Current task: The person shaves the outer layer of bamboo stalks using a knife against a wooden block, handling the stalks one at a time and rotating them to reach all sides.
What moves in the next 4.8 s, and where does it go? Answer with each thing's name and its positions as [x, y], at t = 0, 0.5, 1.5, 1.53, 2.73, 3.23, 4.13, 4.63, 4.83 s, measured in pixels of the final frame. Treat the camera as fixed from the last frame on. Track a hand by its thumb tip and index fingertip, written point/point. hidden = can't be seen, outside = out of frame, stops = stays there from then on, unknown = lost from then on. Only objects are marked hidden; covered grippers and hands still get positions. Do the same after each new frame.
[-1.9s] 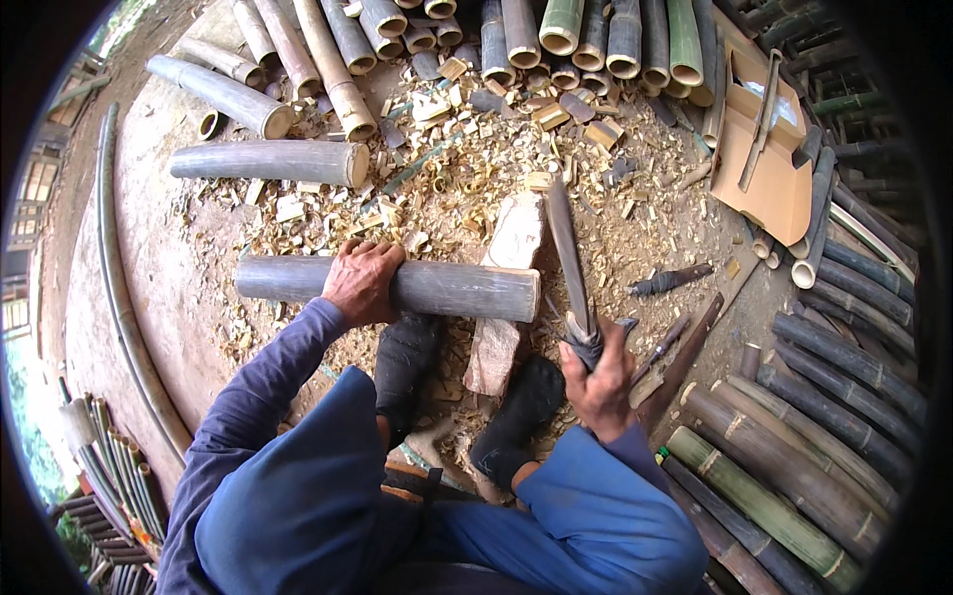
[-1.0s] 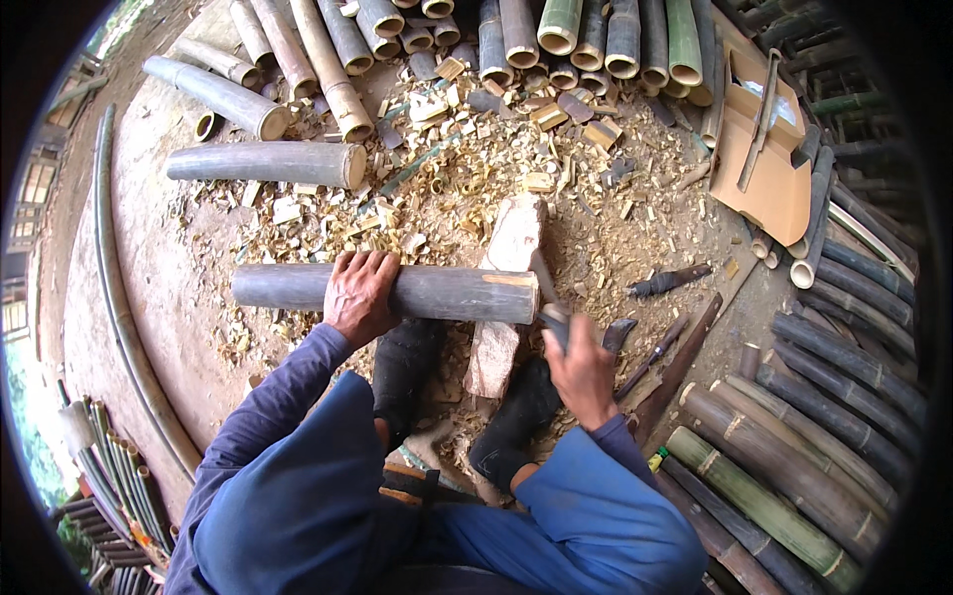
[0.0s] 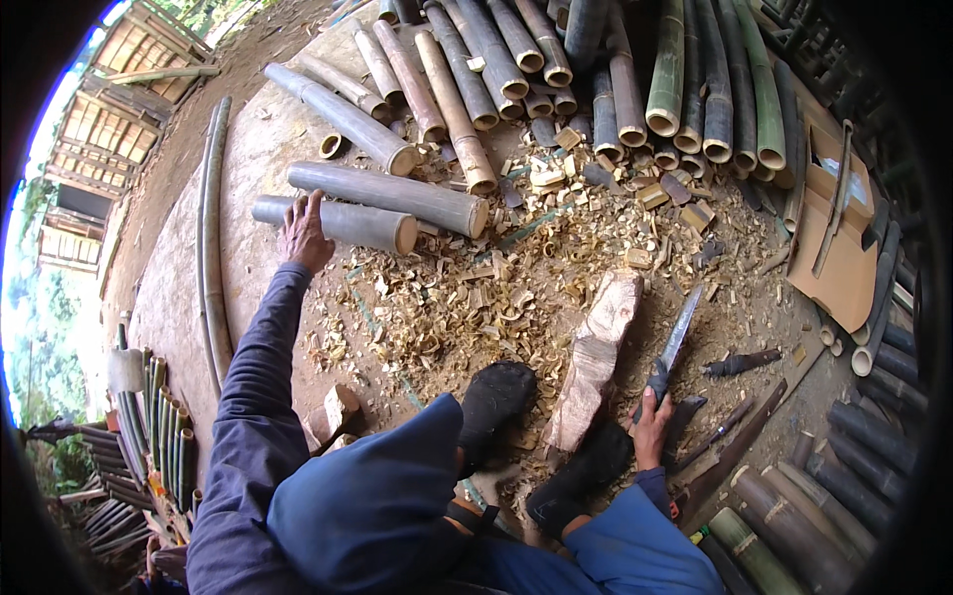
long knife with dark wrapped handle: [673, 345] [671, 343] [671, 349] [668, 343] [634, 347] [628, 337] [632, 350] [626, 347] [647, 336]
longer thick gray-brown bamboo section: [389, 195] [389, 195] [442, 226] [447, 232] [488, 324] [483, 324] [491, 328] [488, 331] [482, 330]
left hand: [328, 239]/[325, 194] [384, 275]/[376, 212] [452, 249]/[474, 208] [461, 259]/[483, 217] [490, 350]/[504, 311] [484, 345]/[498, 311] [499, 340]/[510, 313] stops
right hand: [650, 387]/[646, 394] [647, 387]/[646, 388] [647, 387]/[645, 394] [646, 386]/[644, 393] [631, 411]/[656, 387] [625, 403]/[651, 379] [627, 398]/[649, 389] [632, 392]/[650, 388] [635, 402]/[658, 380]

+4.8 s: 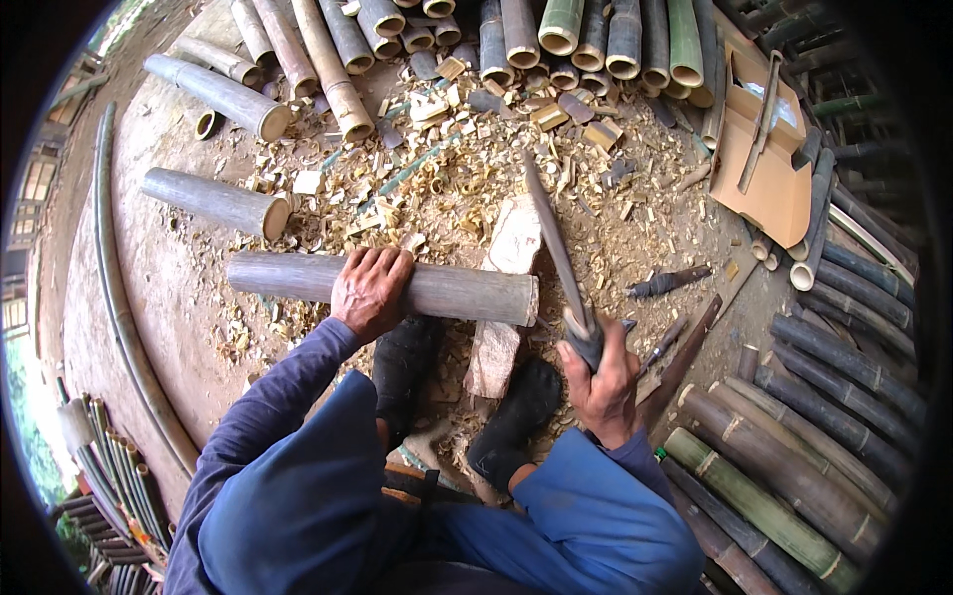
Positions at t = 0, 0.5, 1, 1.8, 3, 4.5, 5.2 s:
long knife with dark wrapped handle: [564, 268] [551, 268] [559, 262] [545, 253] [546, 275] [542, 281] [562, 267]
left hand: [402, 290]/[408, 256] [397, 299]/[398, 254] [389, 305]/[393, 263] [395, 288]/[396, 250] [399, 298]/[402, 262] stops
right hand: [560, 341]/[584, 315] [562, 344]/[584, 331] [562, 344]/[585, 320] [553, 336]/[575, 317] [559, 343]/[580, 337] stops

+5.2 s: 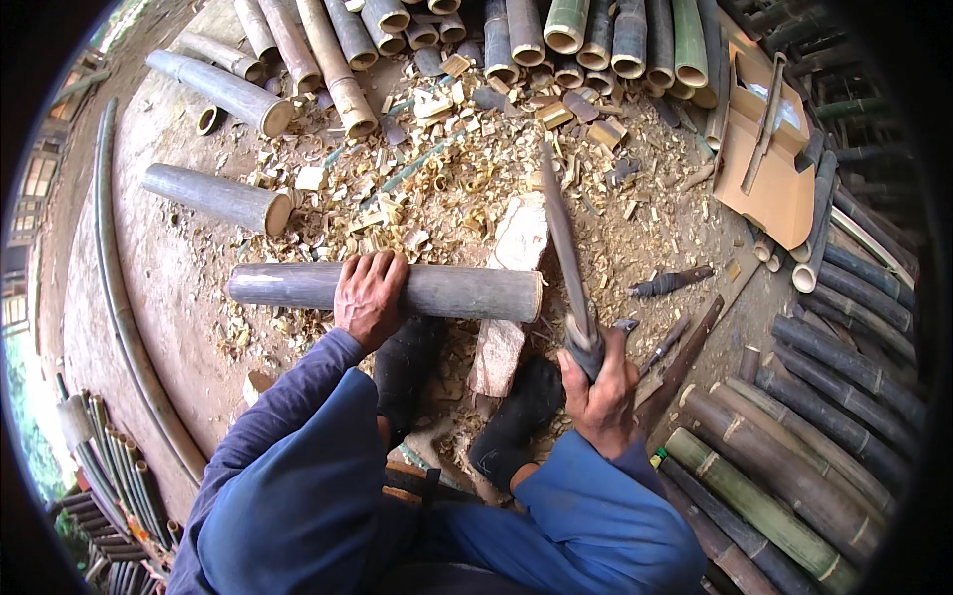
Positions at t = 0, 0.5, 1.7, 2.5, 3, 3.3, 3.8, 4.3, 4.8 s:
long knife with dark wrapped handle: [569, 265] [559, 283] [576, 279] [574, 264] [570, 282] [568, 252] [583, 279] [560, 276] [550, 274]
left hand: [401, 294]/[401, 259] [405, 289]/[409, 257] [399, 318]/[398, 273] [395, 301]/[403, 254] [406, 296]/[412, 253] [394, 296]/[399, 257] [406, 293]/[408, 252] [403, 311]/[409, 267] [400, 298]/[405, 257]

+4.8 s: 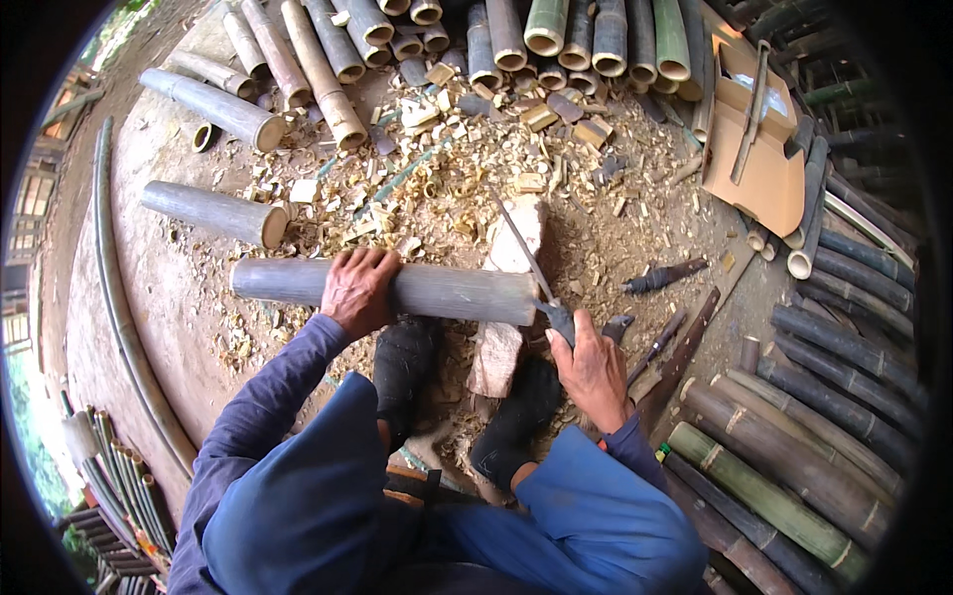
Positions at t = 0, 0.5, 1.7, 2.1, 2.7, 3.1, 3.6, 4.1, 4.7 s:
long knife with dark wrapped handle: [538, 274] [540, 265] [551, 269] [540, 266] [577, 269] [574, 281] [555, 295] [545, 279] [590, 290]
left hand: [393, 305]/[395, 264] [396, 293]/[399, 254] [398, 309]/[404, 252] [395, 309]/[399, 267] [395, 310]/[399, 266] [394, 304]/[399, 266] [404, 298]/[404, 258] [389, 299]/[394, 262] [362, 307]/[370, 306]
right hand: [553, 332]/[574, 327] [552, 337]/[575, 328] [560, 335]/[583, 329] [553, 329]/[577, 327] [558, 335]/[579, 328] [562, 347]/[585, 338] [559, 334]/[579, 335] [564, 336]/[583, 331] [578, 341]/[578, 354]

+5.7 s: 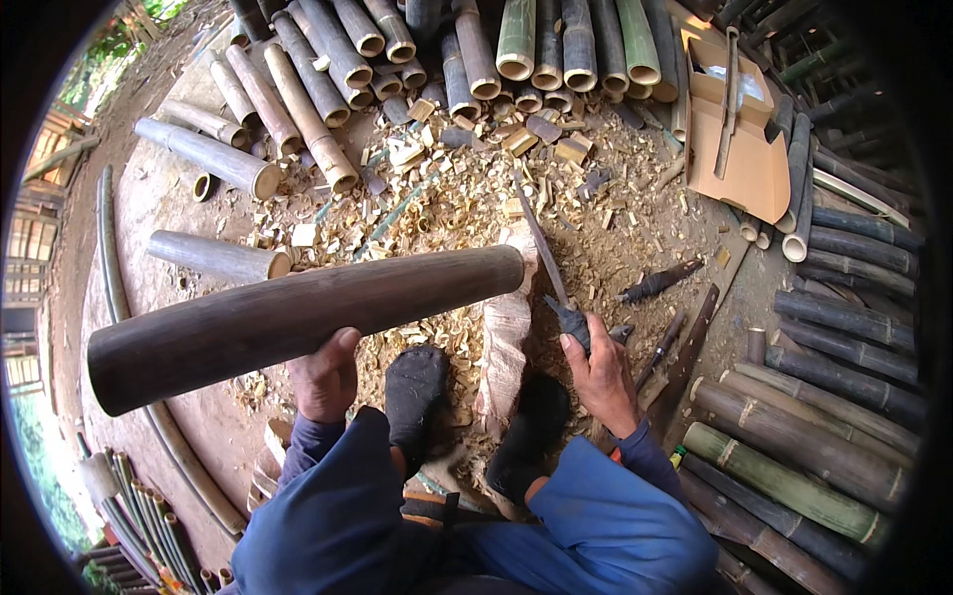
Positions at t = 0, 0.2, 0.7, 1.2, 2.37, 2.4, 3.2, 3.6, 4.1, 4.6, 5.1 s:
long knife with dark wrapped handle: [551, 265] [556, 251] [518, 240] [540, 237] [541, 265] [533, 265] [544, 232] [554, 272] [587, 313] [587, 319] [600, 307]
longer thick gray-brown bamboo section: [328, 308] [334, 301] [333, 313] [335, 308] [330, 299] [321, 300] [322, 289] [322, 276] [280, 215] stops
left hand: [349, 335]/[308, 274] [374, 332]/[332, 277] [384, 336]/[337, 269] [401, 335]/[355, 270] [401, 325]/[385, 290] [398, 323]/[382, 291] [367, 306]/[331, 276] [362, 286]/[345, 266] [258, 214]/[255, 229] [286, 262]/[237, 259] [304, 294]/[259, 276]
right hand: [567, 337]/[580, 313] [567, 322]/[584, 296] [541, 307]/[557, 292] [554, 310]/[572, 301] [554, 315]/[572, 303] [554, 317]/[571, 306] [558, 316]/[571, 300] [558, 332]/[572, 330] [581, 366]/[582, 371] [576, 366]/[590, 360] [585, 359]/[598, 355]

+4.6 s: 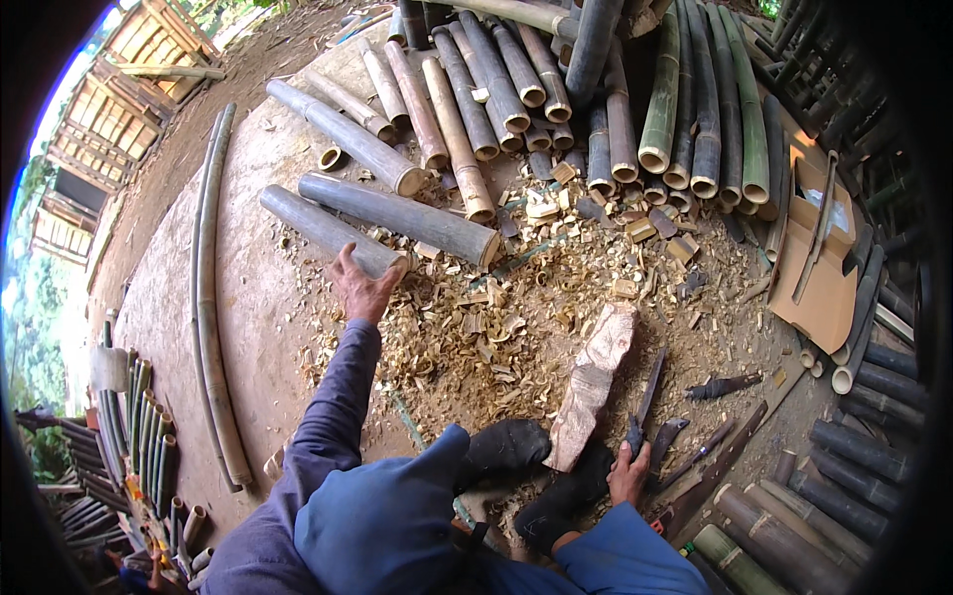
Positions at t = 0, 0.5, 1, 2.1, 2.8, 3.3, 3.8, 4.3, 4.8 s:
long tan bamboo pole: [207, 297] [207, 297] [196, 296] [242, 268] [273, 240] stops
long gray bamboo pole: [195, 297] [195, 297] [195, 297] [195, 297] [184, 317] [199, 303] [274, 277] stops
left hand: [398, 265]/[350, 244] [406, 301]/[369, 269] [246, 455]/[219, 453] [336, 355]/[347, 355] [249, 463]/[234, 468] [263, 421]/[257, 416] [393, 381]/[358, 360] [381, 305]/[343, 252] [330, 357]/[354, 319]
right hand: [624, 444]/[636, 443] [633, 440]/[644, 440] [637, 433]/[652, 432] [637, 437]/[652, 436] [632, 436]/[646, 434] [635, 438]/[652, 438] [636, 440]/[653, 438] [633, 443]/[649, 440] [620, 442]/[625, 444]

